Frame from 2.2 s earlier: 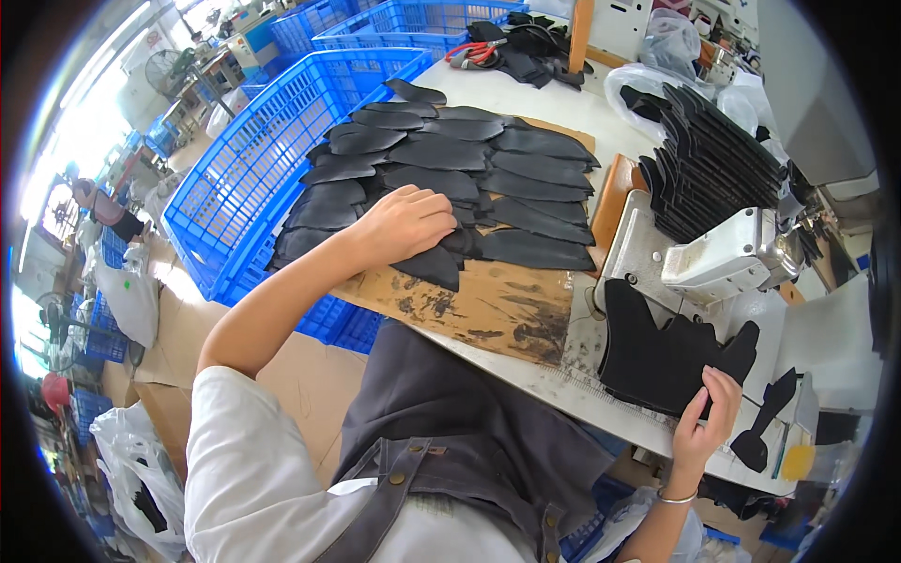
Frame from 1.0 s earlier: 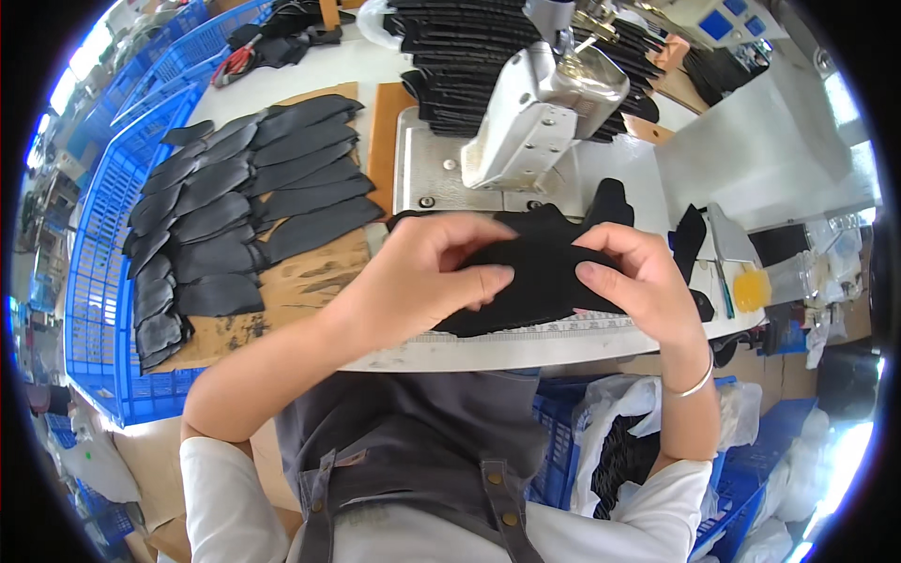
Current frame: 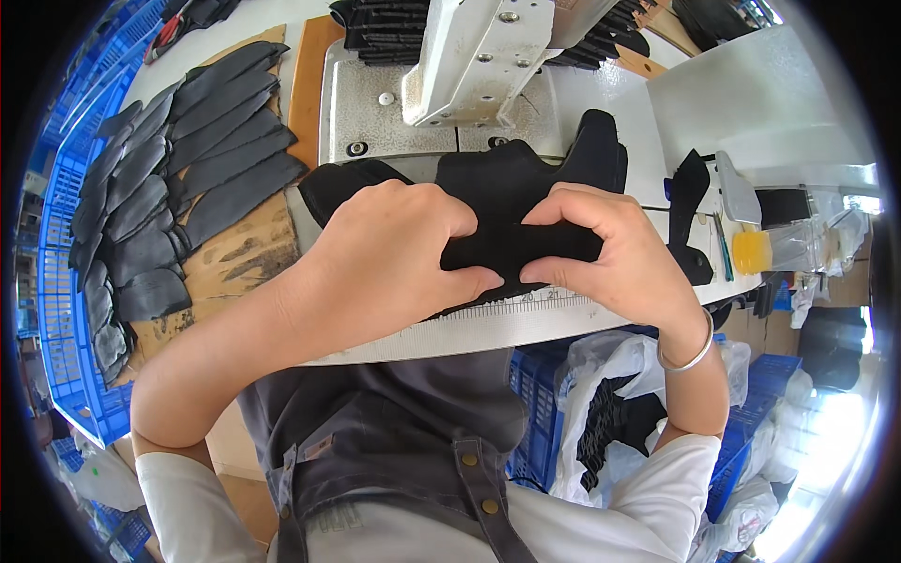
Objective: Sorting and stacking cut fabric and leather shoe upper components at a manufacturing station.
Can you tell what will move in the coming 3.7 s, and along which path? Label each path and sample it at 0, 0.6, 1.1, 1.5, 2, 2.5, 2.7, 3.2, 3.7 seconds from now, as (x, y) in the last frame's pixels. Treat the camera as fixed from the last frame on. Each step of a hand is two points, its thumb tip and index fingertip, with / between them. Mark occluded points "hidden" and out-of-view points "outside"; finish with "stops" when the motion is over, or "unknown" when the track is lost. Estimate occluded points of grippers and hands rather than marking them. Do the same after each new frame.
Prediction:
small black leather piece: (510, 256) (511, 251) (511, 260) (505, 259) (504, 260) (539, 248) (546, 256) (542, 251) (540, 244)
left hand: (484, 277)/(416, 255) (485, 279)/(423, 256) (464, 285)/(412, 284) (446, 274)/(409, 264) (443, 292)/(406, 271) (475, 368)/(537, 248) (472, 362)/(529, 248) (471, 364)/(537, 278) (485, 356)/(550, 264)

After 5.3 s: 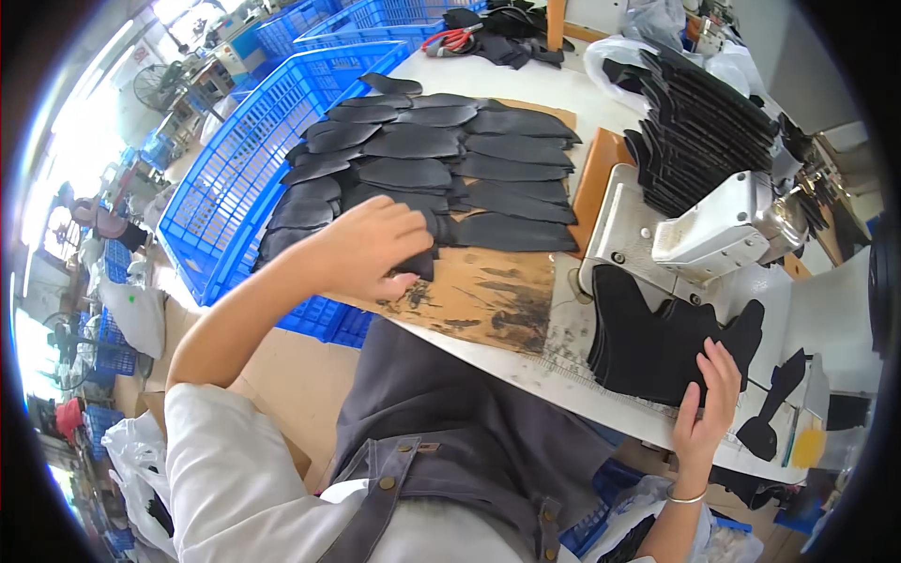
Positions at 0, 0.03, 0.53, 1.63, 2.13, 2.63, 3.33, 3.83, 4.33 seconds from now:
small black leather piece: (411, 263) (409, 265) (338, 194) (690, 378) (686, 375) (688, 375) (686, 371) stops
left hand: (420, 264)/(420, 244) (410, 270)/(412, 250) (315, 176)/(321, 176) (661, 379)/(641, 361) (665, 385)/(631, 360) (665, 385)/(635, 357) (663, 380)/(635, 357) (654, 378)/(637, 353) (646, 386)/(635, 351)
right hand: (693, 385)/(700, 356) (694, 385)/(701, 356) (695, 386)/(702, 358) (695, 389)/(702, 377) (688, 389)/(706, 367) (690, 390)/(707, 372) (687, 391)/(707, 367) stops

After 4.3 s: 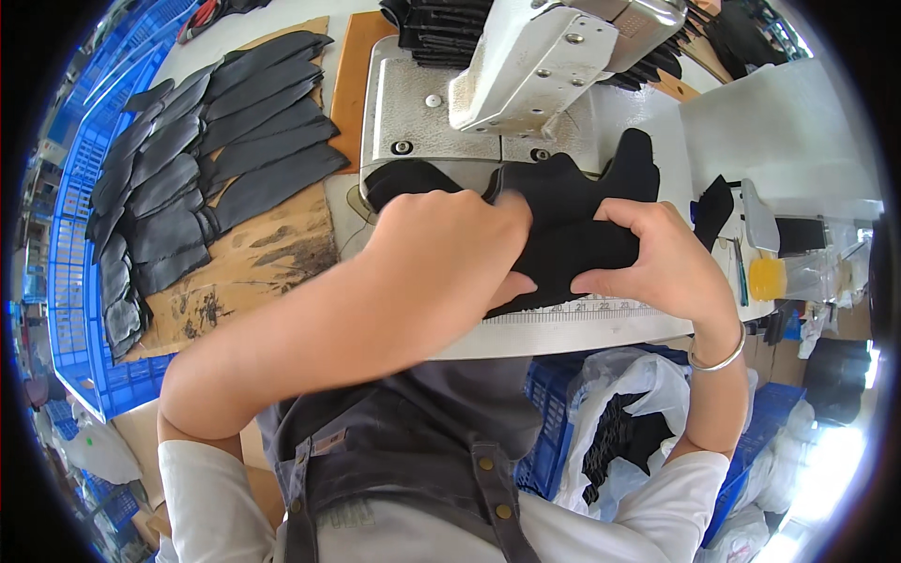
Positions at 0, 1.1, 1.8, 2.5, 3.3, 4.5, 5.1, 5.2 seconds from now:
small black leather piece: (560, 256) (586, 253) (587, 254) hidden hidden hidden hidden hidden
black fabric shoe upper: (549, 207) (549, 207) (536, 199) outside hidden hidden hidden hidden
tall stack of black shoe uppers: (441, 31) (441, 31) (441, 31) (441, 31) (441, 31) outside outside outside
right hand: (581, 285)/(599, 230) (616, 247)/(640, 252) (621, 250)/(658, 222) (596, 330)/(617, 243) (741, 53)/(729, 40) unknown

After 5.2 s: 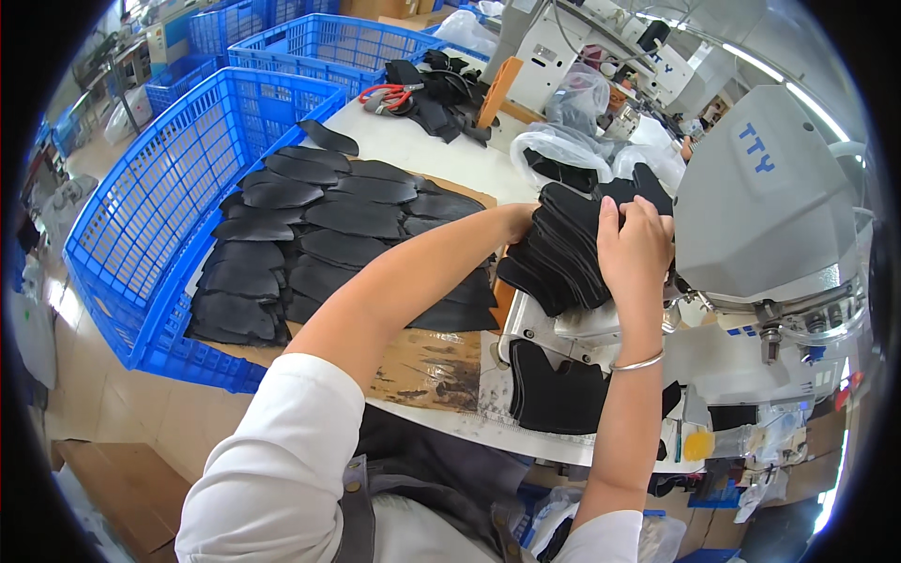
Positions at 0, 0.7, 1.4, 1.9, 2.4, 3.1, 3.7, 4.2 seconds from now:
tall stack of black shoe uppers: (577, 245) (523, 196) (119, 193) (147, 233) (166, 280) stops
left hand: (561, 219)/(561, 236) (503, 153)/(516, 177) (102, 174)/(118, 176) (145, 207)/(151, 215) (155, 221)/(148, 220) (151, 221)/(146, 222) (148, 224)/(146, 218) (132, 167)/(136, 170)
right hand: (604, 200)/(621, 212) (570, 198)/(606, 140) (132, 164)/(140, 149) (178, 236)/(183, 240) (196, 313)/(205, 308) (209, 334)/(206, 336) (195, 268)/(194, 260) (376, 309)/(374, 285)

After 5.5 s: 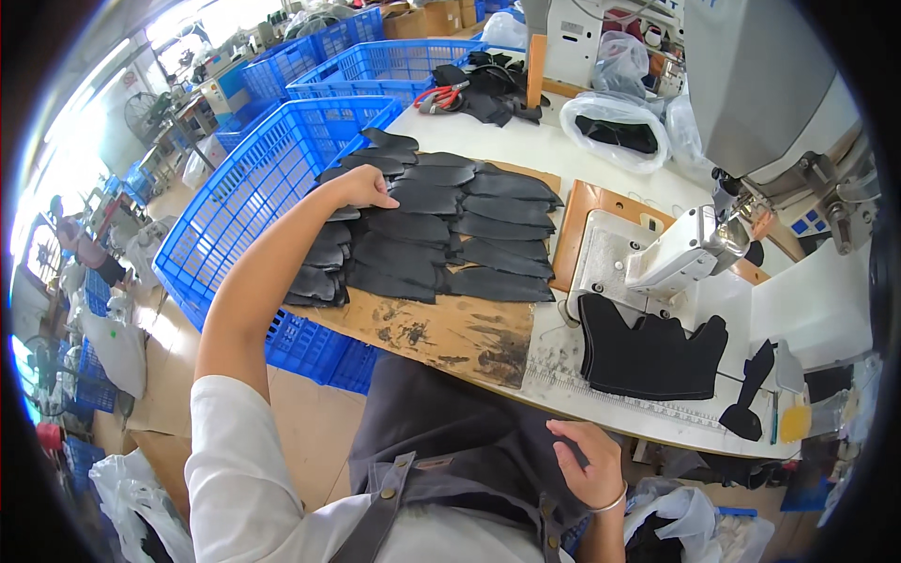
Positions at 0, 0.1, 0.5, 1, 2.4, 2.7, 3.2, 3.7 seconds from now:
bunch of dark leather pieces: (359, 190) (359, 190) (371, 178) (365, 183) (503, 339) (477, 331) (469, 314) (481, 321)
small black leather piece: hidden hidden hidden hidden (478, 358) (624, 343) (693, 396) (675, 405)
left hand: (396, 208)/(379, 199) (395, 208)/(379, 196) (400, 195)/(390, 176) (401, 179)/(395, 183) (453, 352)/(451, 353) (434, 329)/(437, 319) (442, 318)/(436, 306) (422, 322)/(430, 298)
right hand: (556, 446)/(557, 426) (560, 448)/(560, 429) (560, 449)/(560, 429) (536, 447)/(533, 423) (490, 375)/(487, 363) (674, 352)/(674, 348) (710, 401)/(734, 367) (706, 400)/(717, 391)

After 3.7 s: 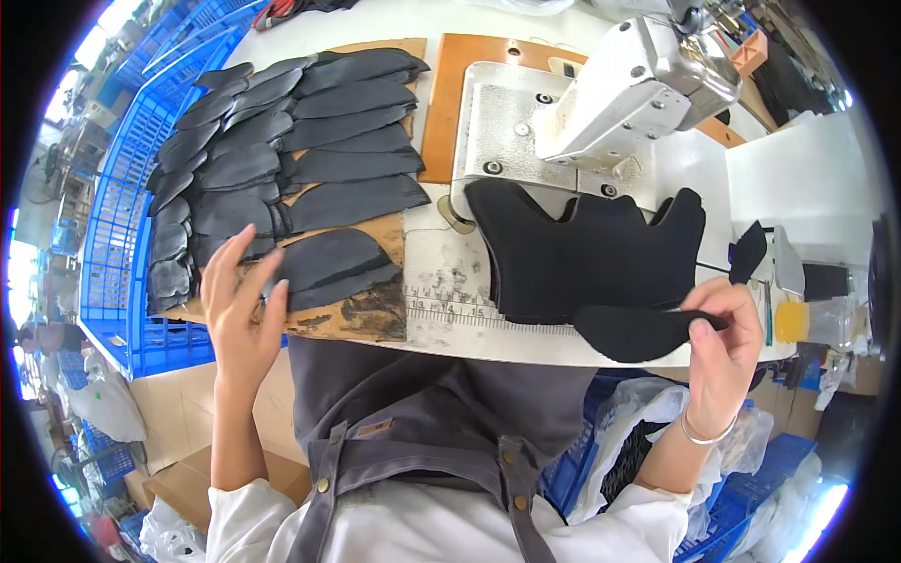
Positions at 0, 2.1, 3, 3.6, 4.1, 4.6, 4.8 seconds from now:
small black leather piece: (641, 332) (555, 337) (538, 332) (539, 332) (571, 337) (567, 335) (575, 339)
left hand: (270, 285)/(268, 252) (516, 350)/(460, 320) (493, 321)/(459, 306) (471, 340)/(451, 287) (505, 388)/(559, 308) (501, 383)/(567, 321) (527, 404)/(577, 320)
right hand: (687, 327)/(702, 309) (584, 351)/(592, 314) (559, 361)/(586, 282) (562, 357)/(588, 281) (606, 331)/(624, 336) (601, 343)/(623, 332) (584, 365)/(600, 308)

